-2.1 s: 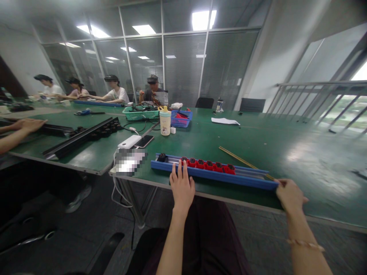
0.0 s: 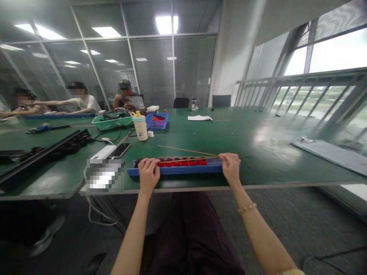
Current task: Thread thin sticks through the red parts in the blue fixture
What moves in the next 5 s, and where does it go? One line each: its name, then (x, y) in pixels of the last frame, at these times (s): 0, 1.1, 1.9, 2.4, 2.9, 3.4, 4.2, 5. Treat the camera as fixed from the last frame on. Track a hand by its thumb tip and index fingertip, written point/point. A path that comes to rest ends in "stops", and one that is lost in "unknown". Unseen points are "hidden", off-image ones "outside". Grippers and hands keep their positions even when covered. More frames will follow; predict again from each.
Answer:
thin brass-colored stick: (193, 151) (193, 151) (194, 146) (191, 150) (192, 151) (198, 145) (191, 156) (192, 155)

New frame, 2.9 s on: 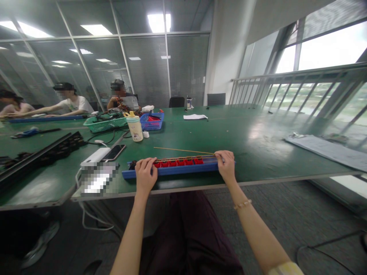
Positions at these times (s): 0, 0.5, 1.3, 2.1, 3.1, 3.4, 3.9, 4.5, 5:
thin brass-colored stick: (188, 150) (194, 144) (187, 156) stops
right hand: (217, 154)/(214, 156) (223, 153)/(219, 153) (217, 155)/(214, 156) (217, 154)/(214, 151) (225, 153)/(221, 153) (225, 153)/(221, 153) (226, 153)/(223, 153) (226, 153)/(222, 153) (223, 153)/(221, 153)

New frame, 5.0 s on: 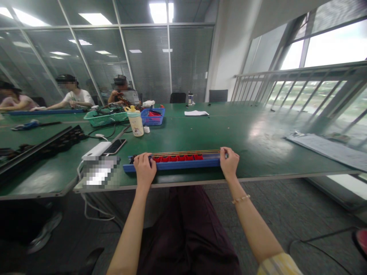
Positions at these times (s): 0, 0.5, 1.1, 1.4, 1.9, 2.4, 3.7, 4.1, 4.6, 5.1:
thin brass-colored stick: (189, 150) (189, 150) (191, 150) (191, 150) (193, 150) (194, 149) (219, 149) stops
right hand: (223, 149)/(221, 149) (222, 149)/(218, 149) (225, 148)/(222, 148) (226, 148)/(224, 147) (229, 148)/(226, 148) (229, 148)/(227, 149) (247, 158)/(243, 154) (241, 158)/(239, 155) (241, 159)/(238, 155) (231, 150)/(230, 146)

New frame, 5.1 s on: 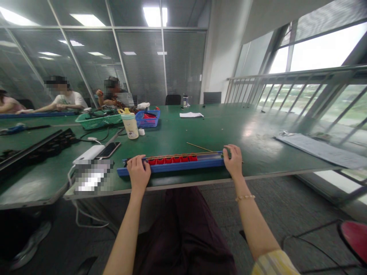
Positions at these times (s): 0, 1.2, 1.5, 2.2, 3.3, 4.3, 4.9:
thin brass-colored stick: (182, 154) (183, 155) (184, 154) (185, 154) (197, 153) (206, 154) (213, 139)
right hand: (225, 151)/(224, 147) (219, 151)/(215, 152) (219, 151)/(215, 153) (221, 151)/(218, 154) (234, 149)/(229, 153) (243, 152)/(239, 153) (250, 152)/(244, 154)

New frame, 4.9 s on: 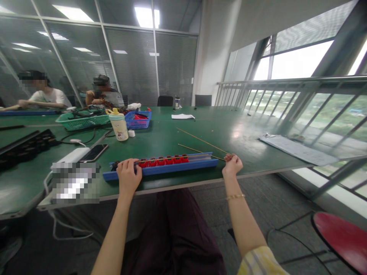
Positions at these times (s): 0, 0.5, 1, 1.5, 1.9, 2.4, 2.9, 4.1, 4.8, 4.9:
thin brass-colored stick: (204, 141) (206, 149) (204, 149) (205, 149) (206, 146) stops
thin brass-colored stick: (174, 158) (174, 159) (174, 158) (174, 158) (174, 158) (174, 158) (174, 158) (176, 158) (184, 157) (186, 157)
right hand: (237, 154)/(232, 155) (236, 155)/(232, 155) (227, 157)/(226, 155) (224, 159)/(221, 156) (224, 159)/(221, 155) (225, 158)/(221, 155) (224, 157)/(221, 154) (207, 155)/(206, 156) (214, 152)/(212, 154) (216, 151)/(214, 154)

